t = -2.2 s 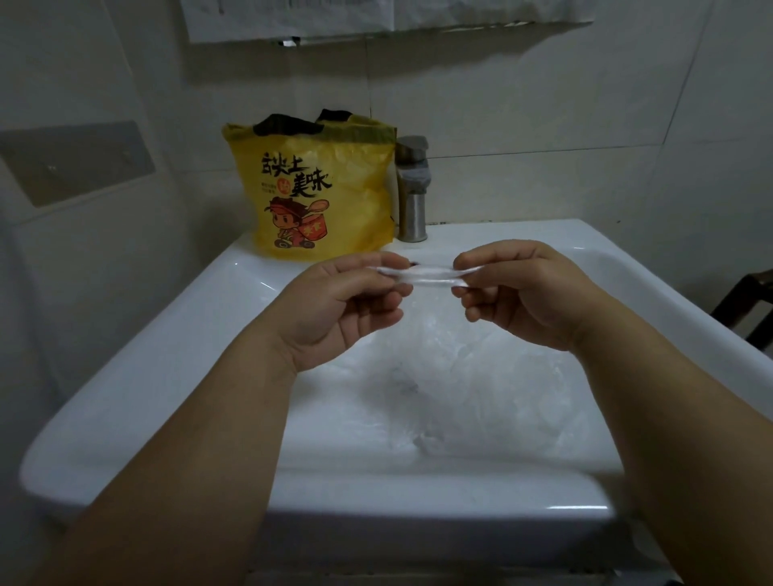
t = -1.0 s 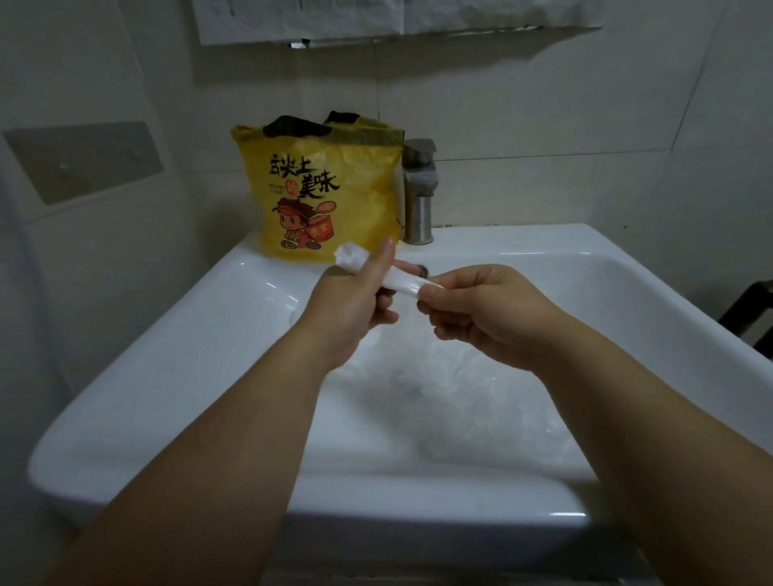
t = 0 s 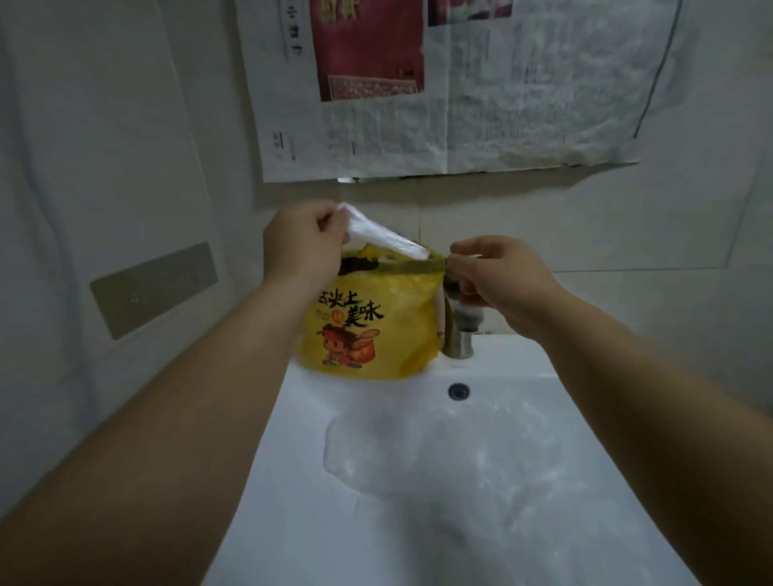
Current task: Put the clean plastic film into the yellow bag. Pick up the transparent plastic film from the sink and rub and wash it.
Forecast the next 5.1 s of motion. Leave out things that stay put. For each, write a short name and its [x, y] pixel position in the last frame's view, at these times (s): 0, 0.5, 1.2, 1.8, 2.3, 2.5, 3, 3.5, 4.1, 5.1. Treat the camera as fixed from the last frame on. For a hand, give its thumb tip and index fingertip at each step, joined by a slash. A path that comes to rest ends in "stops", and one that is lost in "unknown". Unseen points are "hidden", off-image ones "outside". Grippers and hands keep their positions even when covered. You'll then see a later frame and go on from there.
transparent plastic film: [382, 234] [409, 260] hidden hidden hidden hidden hidden hidden hidden hidden
transparent plastic film: hidden hidden hidden [476, 509] [446, 449] [475, 460] [485, 463] [491, 451] [490, 458] [476, 432]
left hand: [342, 207]/[355, 229] [411, 256]/[408, 256] [428, 257]/[439, 250] [475, 483]/[485, 470] [450, 403]/[461, 390] [429, 373]/[442, 373] [517, 454]/[460, 384] [439, 386]/[440, 417] [437, 414]/[433, 427] [418, 421]/[412, 407]
right hand: [446, 255]/[445, 243] [424, 257]/[418, 241] [471, 296]/[449, 282] [484, 541]/[483, 467] [465, 455]/[468, 403] [479, 429]/[467, 429] [522, 427]/[473, 440] [538, 382]/[512, 405] [548, 394]/[539, 432] [545, 431]/[536, 402]

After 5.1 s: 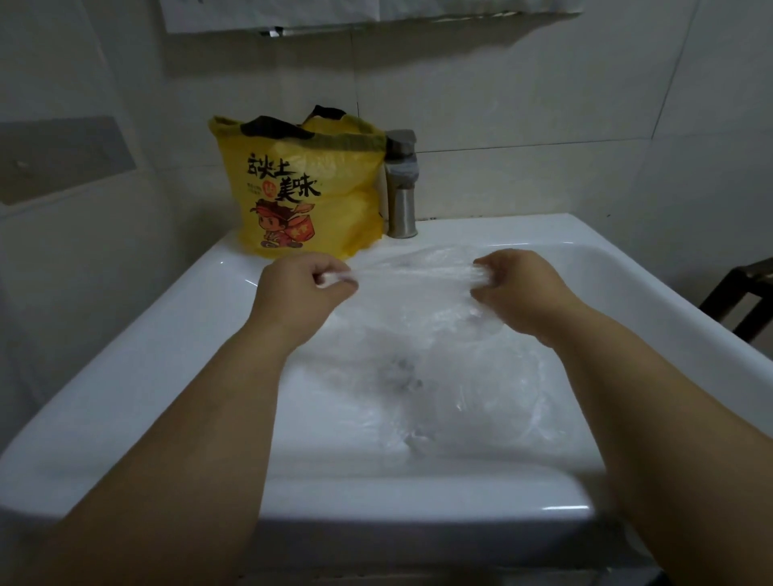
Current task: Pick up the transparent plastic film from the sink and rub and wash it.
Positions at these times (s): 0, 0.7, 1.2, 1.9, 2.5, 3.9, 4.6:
transparent plastic film: [413, 284] [407, 260] [426, 294] [436, 238] [449, 261] [392, 272] [410, 285]
left hand: [355, 275]/[350, 263] [323, 243]/[328, 249] [406, 344]/[392, 327] [402, 315]/[400, 300] [416, 340]/[416, 329] [391, 272]/[404, 262] [382, 246]/[416, 263]
right hand: [477, 278]/[471, 257] [474, 224]/[474, 246] [460, 234]/[455, 237] [477, 222]/[474, 213] [477, 200]/[443, 219] [394, 244]/[382, 267] [418, 259]/[413, 259]

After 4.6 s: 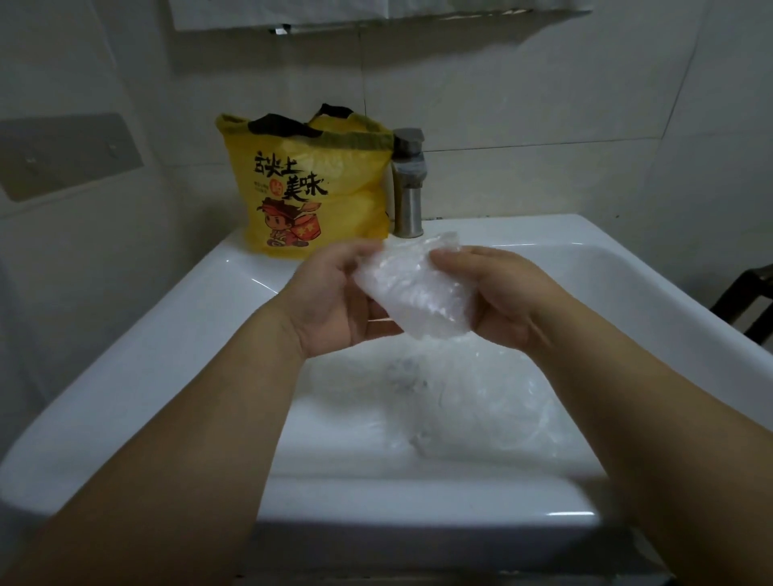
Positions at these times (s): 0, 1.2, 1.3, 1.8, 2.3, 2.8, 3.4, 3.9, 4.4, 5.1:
transparent plastic film: [418, 285] [429, 260] [431, 262] [419, 264] [421, 263] [420, 289] [427, 281] [422, 268] [432, 267] [427, 285]
left hand: [390, 245]/[424, 263] [403, 271]/[397, 241] [403, 271]/[411, 251] [403, 274]/[398, 232] [400, 258]/[400, 253] [423, 267]/[410, 249] [439, 322]/[435, 317] [400, 279]/[410, 273] [378, 247]/[416, 265] [419, 296]/[424, 265]
right hand: [426, 258]/[421, 259] [462, 260]/[463, 228] [460, 262]/[461, 241] [431, 261]/[431, 243] [434, 259]/[441, 264] [433, 269]/[430, 261] [420, 239]/[394, 270] [439, 263]/[426, 264] [443, 251]/[441, 266] [434, 301]/[422, 274]

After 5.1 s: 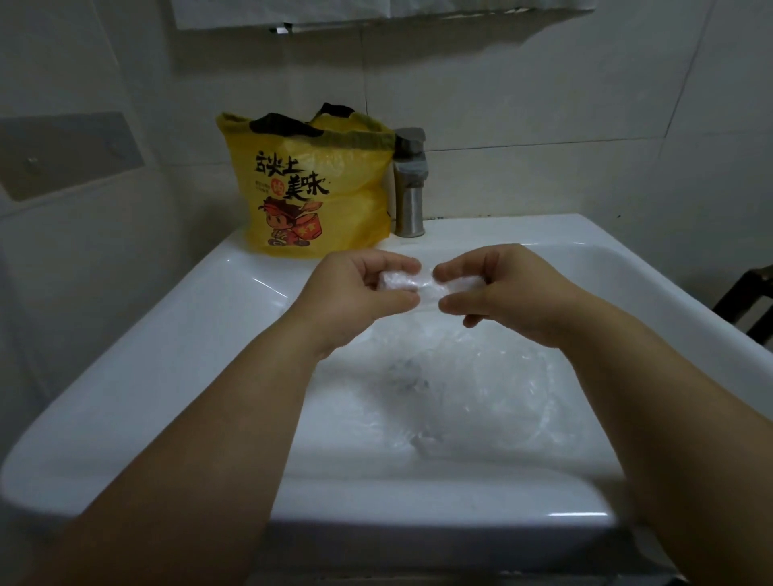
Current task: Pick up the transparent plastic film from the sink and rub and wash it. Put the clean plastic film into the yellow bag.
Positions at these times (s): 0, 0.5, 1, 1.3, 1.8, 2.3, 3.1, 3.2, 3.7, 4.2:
transparent plastic film: [429, 285] [427, 278] [427, 267] [432, 286] [434, 253] [446, 275] [413, 239] [401, 224] [350, 90] hidden
left hand: [420, 296]/[425, 265] [410, 279]/[418, 255] [396, 259]/[402, 279] [415, 282]/[406, 246] [420, 274]/[426, 279] [433, 294]/[438, 300] [385, 239]/[393, 244] [370, 228]/[380, 232] [284, 111]/[284, 99] [300, 122]/[311, 115]
right hand: [436, 301]/[423, 274] [435, 285]/[428, 249] [441, 260]/[441, 269] [441, 276]/[445, 292] [452, 206]/[420, 251] [432, 231]/[428, 264] [437, 219]/[427, 242] [432, 210]/[418, 229] [392, 73]/[390, 72] [320, 141]/[327, 150]

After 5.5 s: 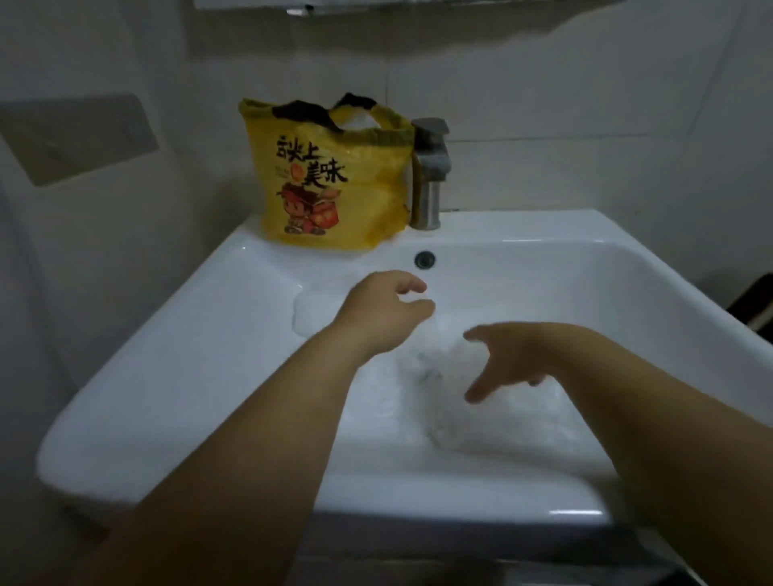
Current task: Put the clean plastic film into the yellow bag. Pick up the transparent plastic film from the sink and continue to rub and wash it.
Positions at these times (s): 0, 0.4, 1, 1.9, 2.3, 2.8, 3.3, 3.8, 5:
transparent plastic film: [495, 389] [455, 312] [436, 297] [439, 282] [452, 226] [452, 239] [470, 304] [427, 285] [439, 278]
left hand: [433, 296]/[427, 278] [473, 271]/[445, 270] [397, 244]/[395, 259] [395, 278]/[388, 293] [397, 209]/[410, 209] [380, 218]/[409, 225] [474, 243]/[458, 247] [424, 233]/[426, 230] [400, 271]/[393, 252]
right hand: [463, 392]/[461, 337] [473, 260]/[462, 251] [472, 282]/[474, 257] [510, 267]/[495, 245] [501, 246]/[523, 221] [565, 215]/[557, 204] [500, 224]/[481, 233] [458, 250]/[437, 263] [500, 272]/[498, 245]

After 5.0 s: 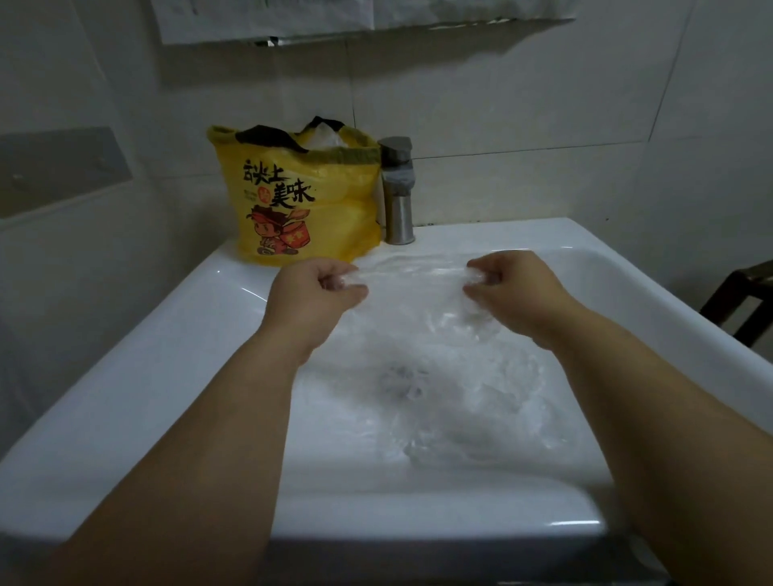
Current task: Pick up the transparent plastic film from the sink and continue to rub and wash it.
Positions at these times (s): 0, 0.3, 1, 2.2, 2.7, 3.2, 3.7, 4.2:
transparent plastic film: [413, 290] [417, 262] [427, 291] [445, 260] [408, 308] [369, 273] [413, 289] [417, 287]
left hand: [368, 283]/[360, 265] [351, 244]/[358, 243] [407, 327]/[396, 315] [433, 333]/[424, 318] [401, 284]/[405, 281] [368, 288]/[368, 281] [407, 321]/[423, 296] [371, 233]/[413, 266]
right hand: [467, 279]/[465, 254] [476, 230]/[470, 236] [466, 221]/[475, 218] [441, 213]/[417, 229] [420, 272]/[408, 266] [391, 322]/[363, 244] [406, 251]/[417, 270] [421, 262]/[409, 260]

